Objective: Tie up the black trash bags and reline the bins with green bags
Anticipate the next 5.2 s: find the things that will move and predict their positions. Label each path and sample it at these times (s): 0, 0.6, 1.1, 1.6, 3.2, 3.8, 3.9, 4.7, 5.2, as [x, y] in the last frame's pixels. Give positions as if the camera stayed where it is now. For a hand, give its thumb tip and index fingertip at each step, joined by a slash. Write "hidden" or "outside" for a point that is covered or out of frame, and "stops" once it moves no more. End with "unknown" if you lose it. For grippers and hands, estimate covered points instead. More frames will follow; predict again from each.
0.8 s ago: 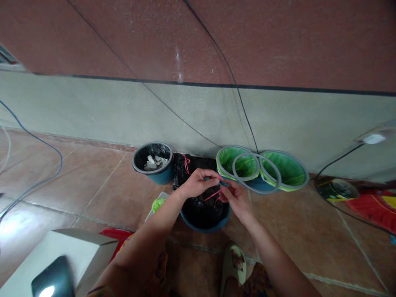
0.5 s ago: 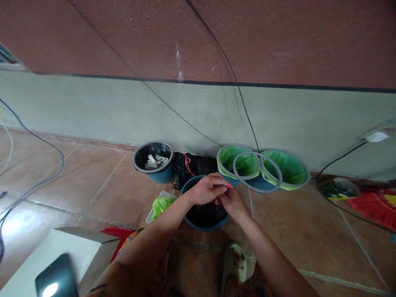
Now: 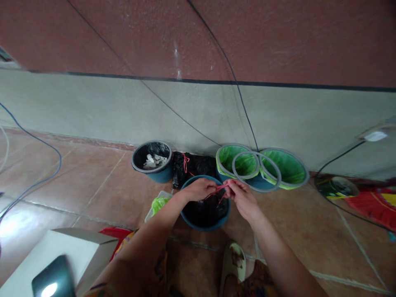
left hand: [217, 190]/[217, 197] [215, 197]/[216, 203] [221, 199]/[214, 207] [214, 198]/[210, 204] [214, 193]/[214, 196] [208, 177]/[209, 183] [205, 172]/[206, 180] [183, 175]/[187, 176] [211, 171]/[213, 178]
right hand: [228, 181]/[225, 184] [226, 182]/[223, 185] [227, 188]/[227, 184] [226, 191]/[226, 186] unknown

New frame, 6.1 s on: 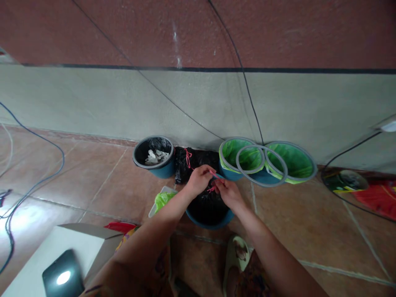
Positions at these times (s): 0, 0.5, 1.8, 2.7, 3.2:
left hand: [214, 177]/[219, 178] [217, 187]/[218, 190] [212, 190]/[215, 191] [213, 185]/[215, 188] [210, 186]/[209, 191]
right hand: [215, 180]/[212, 187] [223, 179]/[221, 182] [219, 194]/[219, 201] [215, 185]/[213, 186] [224, 187]/[221, 189]

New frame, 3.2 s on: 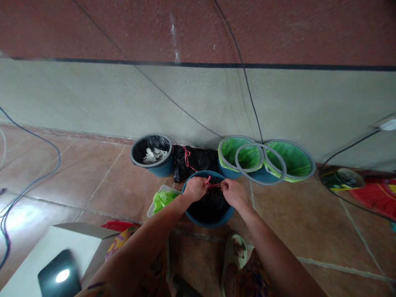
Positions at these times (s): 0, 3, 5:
black trash bag with red drawstring: [209, 203] [194, 133] [192, 148]
green plastic bag: [163, 199] [163, 199] [155, 204]
left hand: [209, 184]/[208, 189] [188, 147]/[177, 132] [155, 209]/[155, 197]
right hand: [223, 185]/[220, 188] [202, 114]/[203, 111] [165, 199]/[165, 199]

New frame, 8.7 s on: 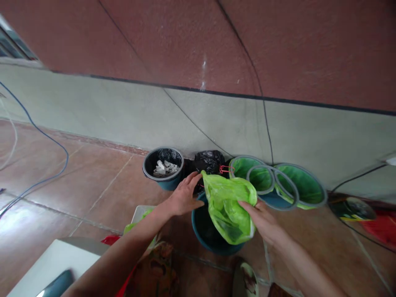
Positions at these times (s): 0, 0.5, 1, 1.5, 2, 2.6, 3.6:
green plastic bag: [229, 206] [226, 223] [227, 216] [224, 212] [232, 214] [244, 213] [252, 212]
left hand: [198, 204]/[201, 181] [190, 202]/[192, 198] unknown
right hand: [237, 201]/[232, 200] [275, 213]/[266, 203] [261, 204]/[261, 201] [263, 218]/[257, 216] [245, 205]/[247, 187] [271, 198]/[267, 195] [304, 200]/[299, 198]

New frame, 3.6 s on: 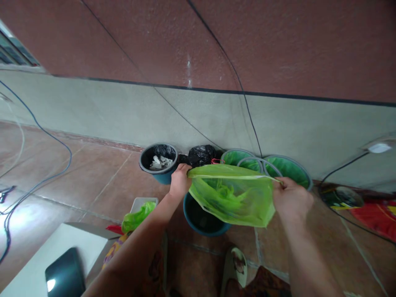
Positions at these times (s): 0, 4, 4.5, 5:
green plastic bag: [232, 195] [211, 213] [205, 210] [204, 205]
right hand: [276, 183]/[274, 182] [214, 195]/[209, 193] [222, 206]/[213, 202] [218, 182]/[219, 186]

